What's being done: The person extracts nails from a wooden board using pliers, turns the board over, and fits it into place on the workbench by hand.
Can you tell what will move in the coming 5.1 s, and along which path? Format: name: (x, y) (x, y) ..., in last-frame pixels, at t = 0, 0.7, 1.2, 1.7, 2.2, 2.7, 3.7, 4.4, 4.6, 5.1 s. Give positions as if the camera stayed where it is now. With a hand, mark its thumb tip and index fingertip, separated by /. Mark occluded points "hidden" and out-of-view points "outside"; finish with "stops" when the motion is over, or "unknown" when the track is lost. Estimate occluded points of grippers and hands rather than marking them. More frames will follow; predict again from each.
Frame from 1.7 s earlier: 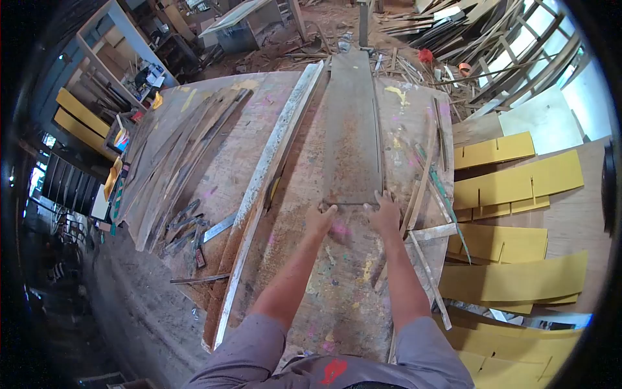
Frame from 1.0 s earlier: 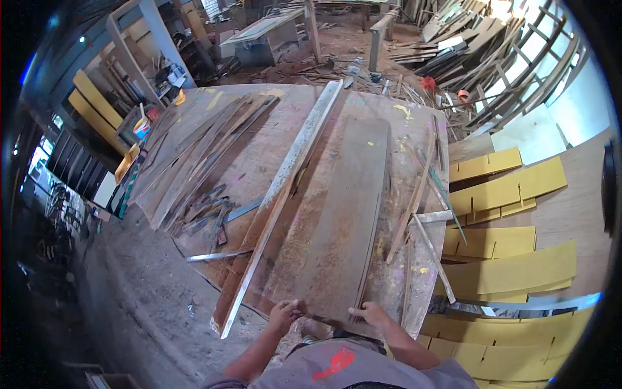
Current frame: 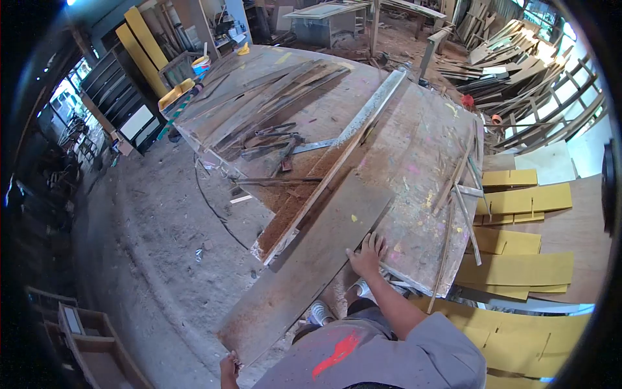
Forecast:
long grey-brown wooden board: (306, 263) (314, 253) (339, 219) (356, 191) (363, 179) (370, 169) (381, 148) (397, 122) (398, 119) (404, 113)
left hand: (233, 349)/(236, 352) (242, 345)/(246, 349) (265, 318)/(268, 323) (285, 291)/(289, 296) (298, 275)/(301, 280) (318, 246)/(319, 253) (348, 213)/(340, 223) (368, 180)/(362, 189) (371, 174)/(366, 184) (380, 159)/(374, 169)
right hand: (349, 250)/(372, 234) (351, 228)/(372, 214) (371, 193)/(389, 182) (384, 171)/(399, 161) (387, 163)/(402, 153) (340, 252)/(355, 223) (360, 223)/(366, 202) (379, 187)/(387, 171) (383, 179)/(392, 164) (391, 164)/(399, 153)

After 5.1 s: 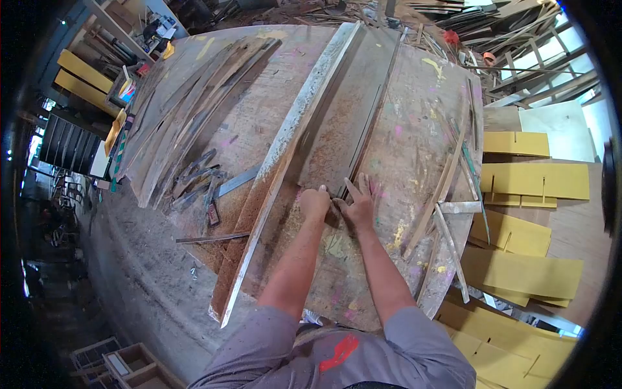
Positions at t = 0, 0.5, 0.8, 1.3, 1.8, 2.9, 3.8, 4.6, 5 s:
long grey-brown wooden board: (350, 105) (355, 94) (366, 82) (391, 82) (388, 137) (268, 322) (268, 283) (283, 249) (285, 233)
left hand: (323, 186)/(318, 199) (331, 168)/(324, 180) (354, 153)/(350, 165) (365, 157)/(353, 153) (340, 235)/(335, 236) (235, 386)/(238, 388) (243, 362)/(247, 365) (252, 338)/(257, 341) (263, 322)/(266, 325)
right hand: (335, 201)/(347, 179) (346, 180)/(355, 162) (365, 162)/(370, 150) (401, 163)/(410, 156) (389, 250)/(393, 252) (310, 310)/(324, 297) (303, 252)/(325, 233) (317, 217)/(339, 198) (284, 297)/(296, 272)

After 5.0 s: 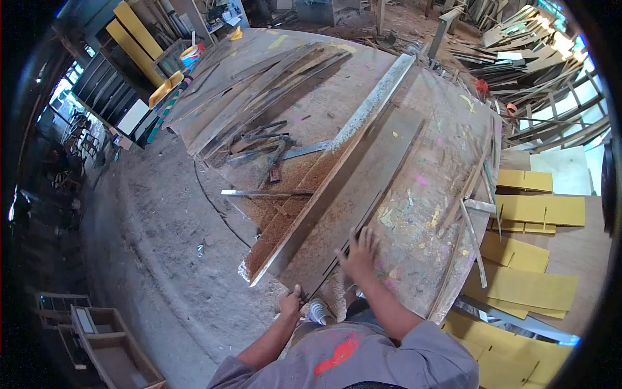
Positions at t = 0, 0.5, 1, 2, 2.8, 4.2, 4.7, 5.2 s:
long grey-brown wooden board: (350, 194) (360, 185) (367, 170) (399, 126) (409, 111) (439, 104) (437, 134) (384, 203)
left hand: (298, 285)/(299, 291) (309, 271)/(305, 282) (324, 252)/(316, 260) (367, 194)/(362, 203) (382, 168)/(376, 175) (422, 158)/(407, 150) (406, 205)/(397, 208) (343, 297)/(346, 301)
right hand: (337, 252)/(355, 228) (318, 286)/(335, 250) (332, 266)/(350, 229) (374, 203)/(381, 187) (389, 175)/(393, 164) (435, 165)/(441, 161) (437, 215)/(437, 220) (353, 308)/(354, 305)

